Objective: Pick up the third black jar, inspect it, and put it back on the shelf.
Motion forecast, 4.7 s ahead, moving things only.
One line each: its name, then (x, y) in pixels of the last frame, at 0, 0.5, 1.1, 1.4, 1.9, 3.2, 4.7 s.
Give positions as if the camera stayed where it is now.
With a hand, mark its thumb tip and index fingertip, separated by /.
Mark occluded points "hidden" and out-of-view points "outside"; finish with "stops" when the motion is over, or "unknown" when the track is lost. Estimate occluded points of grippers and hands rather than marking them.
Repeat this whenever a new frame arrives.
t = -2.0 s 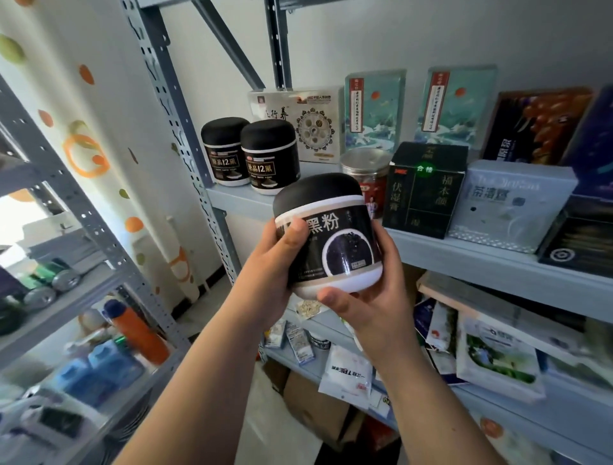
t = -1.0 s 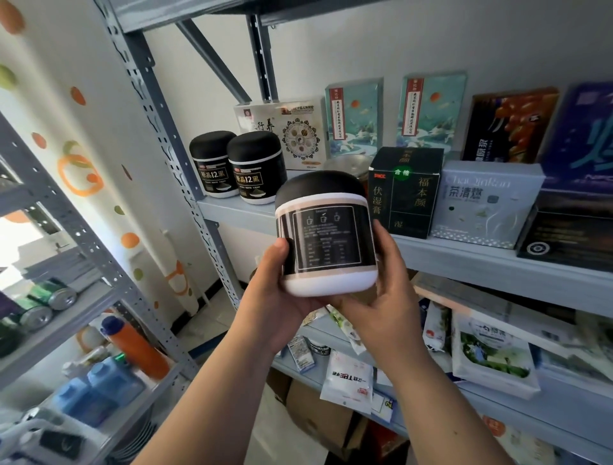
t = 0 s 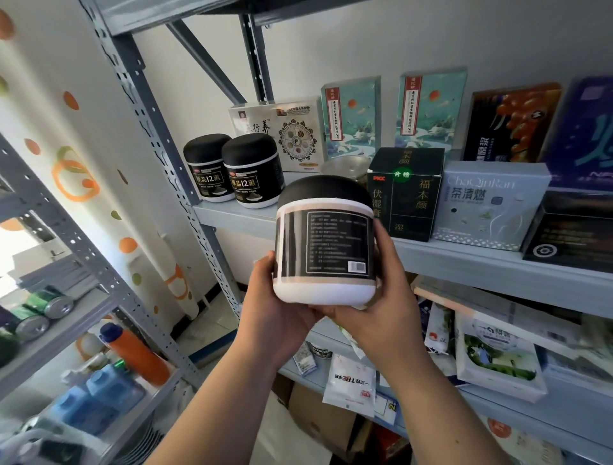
white jar with black label: (325, 249) (314, 252) (312, 265) (308, 274) (313, 301) (285, 298) (286, 301)
black jar lid: (325, 189) (306, 194) (319, 211) (321, 217) (321, 242) (335, 294) (340, 293)
left hand: (276, 250)/(320, 244) (270, 261)/(319, 254) (290, 267)/(332, 268) (290, 275)/(334, 273) (284, 268)/(350, 277) (271, 294)/(276, 260) (271, 296)/(276, 261)
right hand: (312, 299)/(366, 218) (311, 302)/(364, 221) (365, 263)/(345, 235) (352, 272)/(353, 227) (323, 313)/(358, 228) (315, 319)/(324, 238) (313, 333)/(322, 244)

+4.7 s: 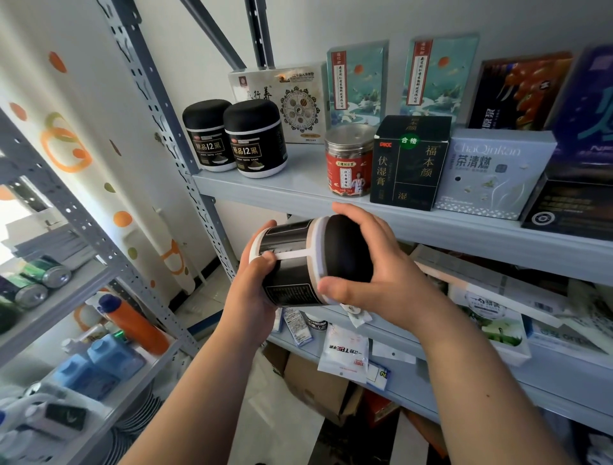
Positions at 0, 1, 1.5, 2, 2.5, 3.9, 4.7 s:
white jar with black label: (292, 263) (273, 264) (286, 257) (293, 255) (287, 261) (281, 264) (272, 247)
black jar lid: (347, 253) (381, 235) (364, 241) (351, 249) (345, 254) (335, 249) (297, 194)
left hand: (277, 259)/(281, 227) (238, 262)/(262, 237) (270, 241)/(282, 227) (285, 242)/(286, 214) (272, 254)/(281, 222) (264, 256)/(270, 226) (229, 224)/(305, 236)
right hand: (320, 290)/(330, 206) (347, 258)/(367, 193) (336, 275)/(346, 200) (325, 284)/(330, 208) (320, 284)/(323, 218) (319, 264)/(327, 195) (295, 214)/(297, 177)

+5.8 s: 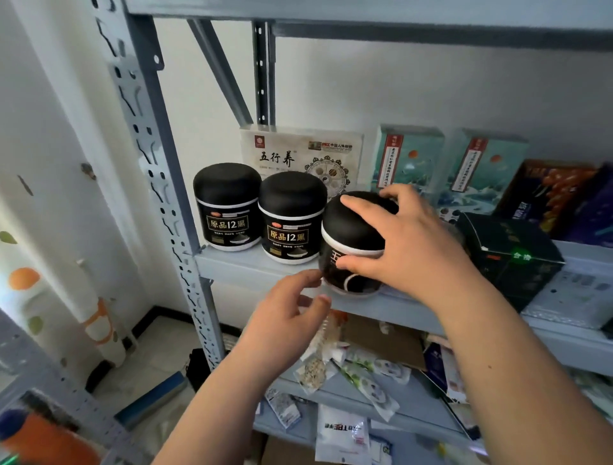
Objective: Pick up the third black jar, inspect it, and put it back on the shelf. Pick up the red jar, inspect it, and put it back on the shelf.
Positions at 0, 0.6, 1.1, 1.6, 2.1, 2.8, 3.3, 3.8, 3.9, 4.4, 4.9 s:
white jar with black label: (351, 266) (359, 237) stops
black jar lid: (356, 220) (361, 206) stops
clear jar with red label: (413, 258) (413, 258) (413, 258) (417, 278) (419, 302) (370, 363) (331, 371) (303, 386) (298, 385) (300, 371) (295, 360)
clear plastic lid: (460, 246) (460, 246) (460, 246) (471, 253) (459, 275) (377, 339) (320, 352) (285, 377) (283, 376) (286, 355) hidden
left hand: (325, 292)/(326, 267) (351, 316)/(347, 262) (459, 282)/(452, 212) (465, 284)/(458, 222) (477, 300)/(446, 252) (333, 328)/(373, 326) (301, 370)/(327, 346) (265, 404)/(320, 371) (265, 413)/(309, 355) (261, 409)/(273, 338) (251, 346)/(297, 348)
right hand: (337, 261)/(345, 191) (358, 250)/(388, 173) (451, 281)/(469, 220) (464, 282)/(484, 210) (477, 327)/(475, 256) (357, 442)/(423, 325) (308, 453)/(371, 334) outside/(331, 342) outside/(319, 349) (296, 459)/(326, 329) (330, 366)/(305, 314)

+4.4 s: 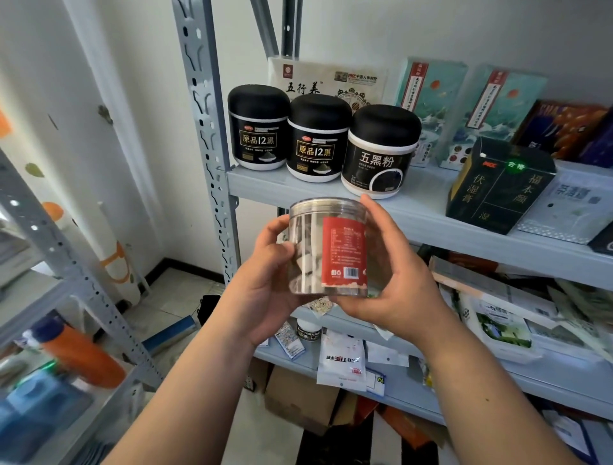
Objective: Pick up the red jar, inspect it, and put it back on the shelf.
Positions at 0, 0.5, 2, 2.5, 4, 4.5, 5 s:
clear jar with red label: (328, 251) (323, 250) (305, 257) (281, 259) (284, 261) (300, 279) (299, 263)
clear plastic lid: (328, 207) hidden (311, 234) (313, 260) (336, 255) (338, 270) (329, 253)
left hand: (303, 254)/(306, 221) (286, 228)/(324, 239) (269, 236)/(308, 233) (262, 251)/(264, 220) (239, 243)/(278, 241) (264, 248)/(296, 250) (267, 251)/(300, 241)
right hand: (327, 302)/(358, 199) (364, 215)/(335, 200) (291, 284)/(334, 194) (291, 288)/(308, 217) (315, 282)/(324, 235) (301, 283)/(321, 246) (330, 249)/(334, 214)

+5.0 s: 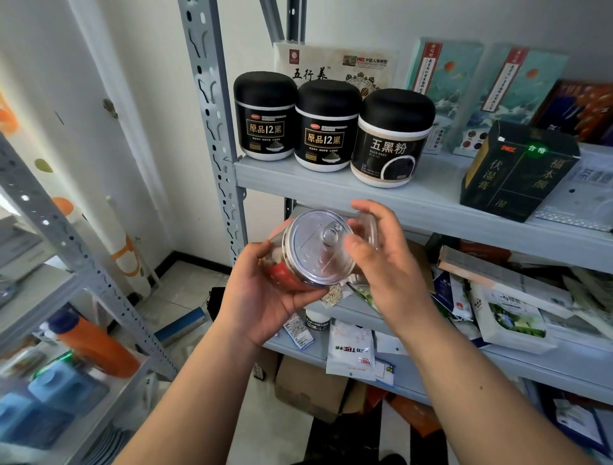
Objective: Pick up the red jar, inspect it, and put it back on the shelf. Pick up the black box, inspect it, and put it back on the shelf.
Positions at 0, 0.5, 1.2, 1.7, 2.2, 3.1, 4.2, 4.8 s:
clear jar with red label: (308, 254) (301, 257) (299, 257) (300, 259) (308, 257) (344, 235) (447, 171) (454, 173)
clear plastic lid: (343, 244) (341, 258) (336, 256) (340, 255) (346, 256) (378, 221) (455, 140) (460, 142)
left hand: (279, 242)/(310, 231) (277, 228)/(297, 224) (276, 227)/(295, 229) (279, 232)/(295, 230) (287, 231)/(298, 229) (311, 206)/(340, 217) (442, 213)/(435, 190) (505, 207)/(511, 177)
right hand: (344, 239)/(347, 203) (313, 291)/(325, 212) (332, 298)/(320, 214) (328, 279)/(326, 225) (342, 287)/(337, 224) (354, 255)/(374, 182) (444, 167)/(455, 131) (485, 180)/(522, 110)

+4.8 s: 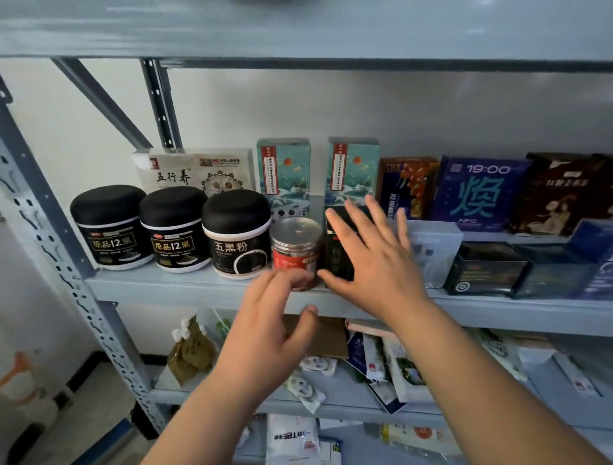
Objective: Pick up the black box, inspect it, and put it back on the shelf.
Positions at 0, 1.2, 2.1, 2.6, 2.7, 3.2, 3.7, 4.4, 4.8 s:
black box with gold lettering: (341, 240) (372, 254) (348, 340) (325, 367) (317, 371) (273, 369) (248, 409) (247, 435) (236, 424)
left hand: (315, 306)/(317, 276) (379, 258)/(358, 219) (323, 315)/(318, 282) (311, 452)/(280, 334) (290, 446)/(270, 336) (220, 415)/(235, 357) (221, 460)/(234, 381) outside/(231, 392) (197, 449)/(219, 386)
right hand: (318, 269)/(332, 205) (380, 287)/(402, 206) (361, 372)/(363, 296) (372, 355)/(322, 353) (367, 354)/(314, 354) (303, 385)/(300, 350) (272, 427)/(271, 365) outside/(270, 372) (271, 435)/(282, 352)

